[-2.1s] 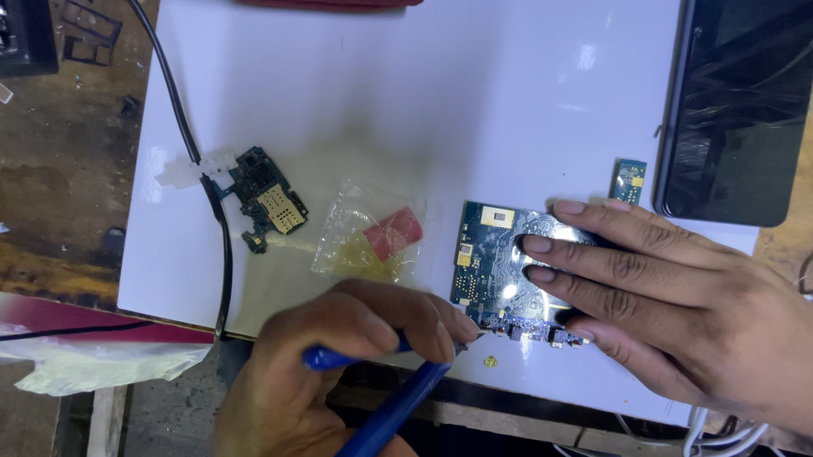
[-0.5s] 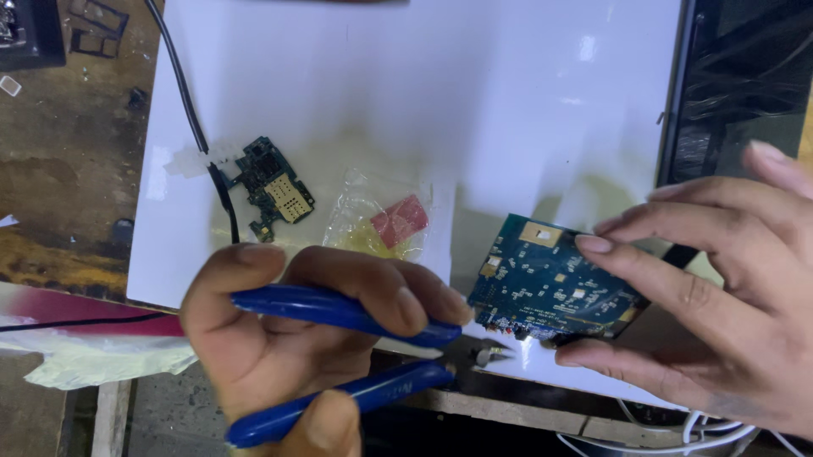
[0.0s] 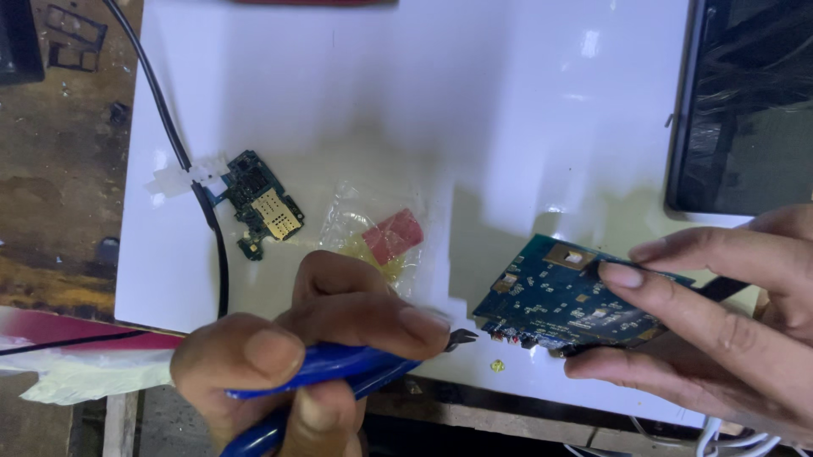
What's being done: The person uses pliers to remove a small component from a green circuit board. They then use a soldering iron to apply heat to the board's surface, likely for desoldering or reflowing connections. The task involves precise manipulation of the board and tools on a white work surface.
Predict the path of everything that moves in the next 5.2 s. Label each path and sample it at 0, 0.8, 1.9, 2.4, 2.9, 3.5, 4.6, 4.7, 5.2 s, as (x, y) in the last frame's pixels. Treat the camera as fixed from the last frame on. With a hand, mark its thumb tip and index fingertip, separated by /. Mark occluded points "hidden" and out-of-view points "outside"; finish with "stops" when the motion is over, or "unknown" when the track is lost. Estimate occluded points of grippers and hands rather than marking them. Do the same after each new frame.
large green circuit board: (574, 297) (575, 298) (570, 299) (565, 301) (559, 303) (560, 299) (596, 265) (615, 271) (629, 317)
blue-handled cutting pliers: (358, 372) (388, 379) (395, 407) (435, 386) (437, 372) (364, 413) outside outside (449, 392)
left hand: (318, 373)/(300, 340) (378, 400)/(354, 363) (431, 438)/(380, 408) (434, 452)/(413, 452) (440, 448)/(412, 442) (387, 438)/(340, 412) (490, 371)/(505, 286) (491, 366)/(492, 276) (535, 413)/(520, 378)
right hand: (601, 373)/(615, 270) (601, 374)/(621, 269) (597, 371)/(613, 270) (597, 373)/(608, 276) (594, 369)/(600, 278) (593, 372)/(600, 274) (663, 270)/(657, 238) (688, 271)/(678, 242) (673, 293)/(661, 261)

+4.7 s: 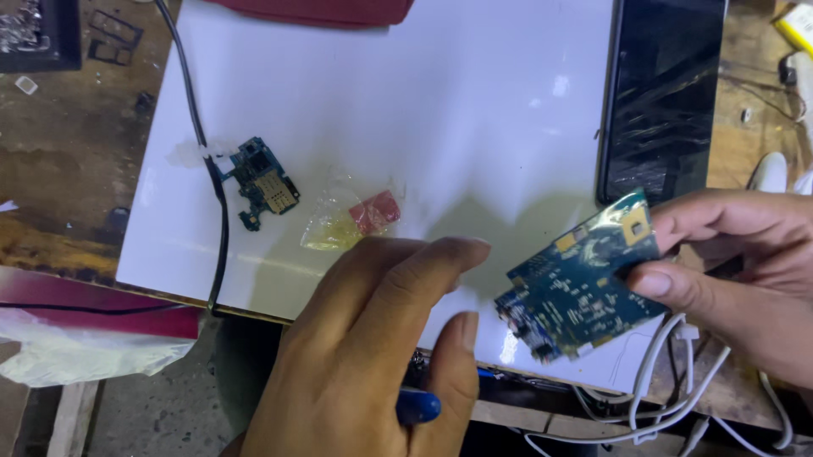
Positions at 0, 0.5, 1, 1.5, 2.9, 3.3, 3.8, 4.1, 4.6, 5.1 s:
large green circuit board: (584, 279) (591, 307) (586, 325) (598, 345) (586, 379) (581, 375) (608, 396) (601, 389) stops
blue-handled cutting pliers: (417, 405) (436, 357) (452, 371) (439, 376) (514, 412) (522, 420) (493, 358) (496, 348) (499, 354) (512, 349)
left hand: (467, 328)/(464, 253) (506, 370)/(494, 345) (519, 390)/(499, 374) (504, 393)/(494, 379) (603, 403)/(620, 392) (617, 407)/(629, 408) (600, 357)/(597, 350) (590, 351)/(592, 339) (569, 344)/(589, 339) (584, 343)/(588, 337)
right hand: (643, 274)/(633, 251) (637, 298)/(624, 271) (630, 305)/(613, 270) (635, 348)/(629, 311) (608, 429)/(630, 415) (620, 422)/(617, 401) outside/(634, 370) (603, 453)/(631, 376) (627, 443)/(634, 377) (631, 441)/(634, 381)

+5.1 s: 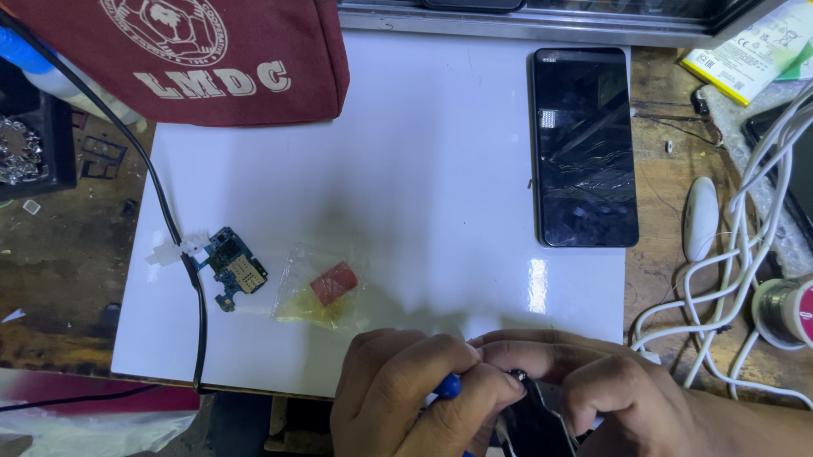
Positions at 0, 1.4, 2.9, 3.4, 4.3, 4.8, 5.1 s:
large green circuit board: (536, 421) (535, 430) (529, 332) (485, 288) (464, 304) (492, 333) (498, 325)
blue-handled cutting pliers: (447, 388) (455, 389) (163, 340) (220, 222) (309, 256) stops
teal and black soldering iron: hidden hidden outside outside outside outside (42, 326)
left hand: (518, 375)/(507, 372) (490, 395)/(505, 381) (243, 383)/(124, 323) (267, 240)/(155, 215) outside unknown
right hand: outside/(573, 407) outside/(601, 423) (516, 284)/(494, 269) (523, 301)/(454, 219) (498, 301)/(461, 258) (531, 380)/(485, 294) (545, 414)/(482, 274)

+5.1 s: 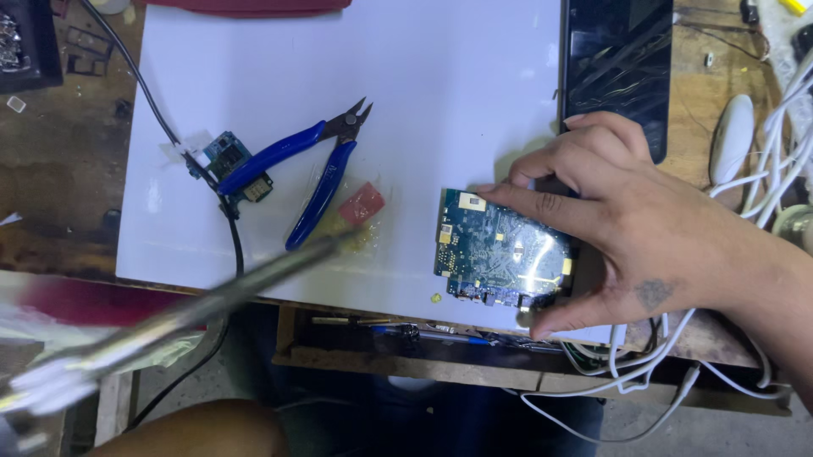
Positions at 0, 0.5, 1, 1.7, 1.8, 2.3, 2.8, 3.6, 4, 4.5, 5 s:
teal and black soldering iron: outside (168, 252) (252, 254) (256, 247) (270, 241) (270, 241) (268, 237) (255, 179) (244, 252) (236, 309) (233, 307)
right hand: (544, 346)/(494, 197) (549, 334)/(506, 197) (542, 336)/(503, 201) (537, 335)/(496, 202) (537, 335)/(497, 205) (531, 344)/(496, 205) (523, 341)/(494, 206) (535, 341)/(498, 206) (540, 334)/(499, 194) (544, 330)/(513, 182) (545, 334)/(516, 182)

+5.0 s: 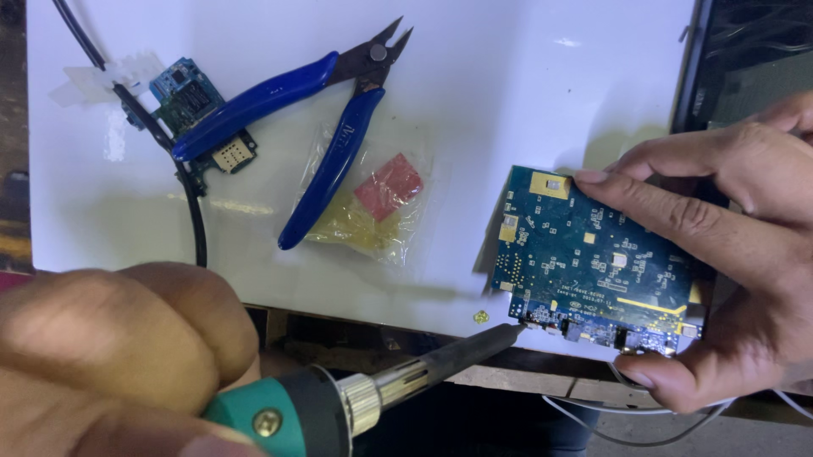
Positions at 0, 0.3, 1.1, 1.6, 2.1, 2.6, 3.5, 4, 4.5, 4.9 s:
large green circuit board: (597, 263) (581, 249) (578, 252) (562, 272) (553, 277) (553, 274) (552, 263) (551, 268) (553, 264) (557, 259)
teal and black soldering iron: (260, 423) (264, 400) (282, 381) (309, 391) (318, 353) (321, 345) (296, 344) (291, 336) (289, 294) (295, 309)
left hand: outside/(230, 393) outside/(236, 370) (125, 437)/(245, 358) outside/(277, 370) (120, 361)/(177, 336) (176, 351)/(85, 294) (122, 352)/(195, 300) (132, 270)/(186, 244) (124, 205)/(164, 202) (132, 213)/(168, 218)
right hand: (625, 368)/(607, 175) (608, 328)/(596, 175) (598, 333)/(586, 189) (591, 356)/(574, 215) (587, 351)/(573, 215) (582, 360)/(562, 220) (568, 330)/(552, 215) (574, 329)/(555, 222) (575, 325)/(556, 215) (576, 328)/(555, 211)

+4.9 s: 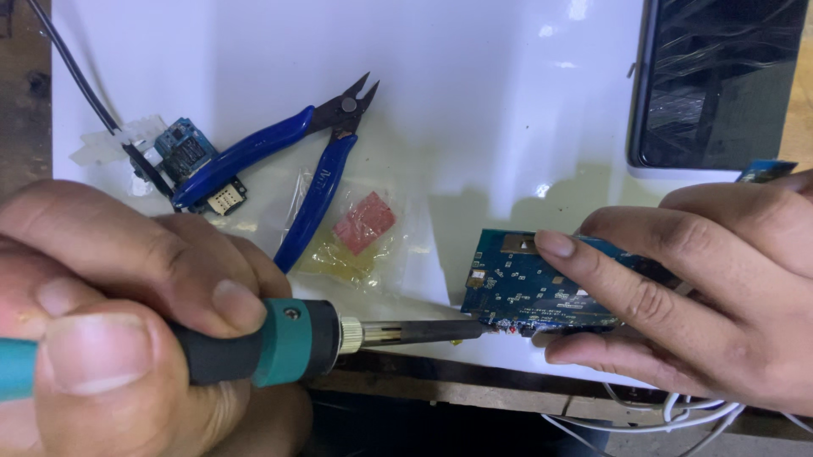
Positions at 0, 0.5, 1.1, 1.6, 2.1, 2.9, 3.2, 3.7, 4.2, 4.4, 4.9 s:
teal and black soldering iron: (283, 341) (277, 269) (285, 344) (292, 329) (280, 344) (278, 320) (294, 375) (282, 330) (284, 350) (282, 371) (286, 410)
left hand: (120, 261)/(158, 259) (109, 208)/(143, 230) (114, 266)/(144, 295) (96, 253)/(132, 302) (93, 301)/(120, 329) (64, 285)/(131, 280) (63, 311)/(141, 292) (51, 280)/(133, 263) (46, 289)/(140, 267) (72, 350)/(196, 317) (129, 416)/(225, 378)
right hand: (570, 352)/(544, 236) (577, 357)/(552, 240) (571, 358)/(547, 241) (574, 365)/(552, 245) (572, 350)/(556, 238) (572, 346)/(556, 243) (573, 353)/(555, 239) (569, 355)/(563, 232) (564, 355)/(554, 224) (560, 349)/(554, 221) (560, 347)/(550, 213)

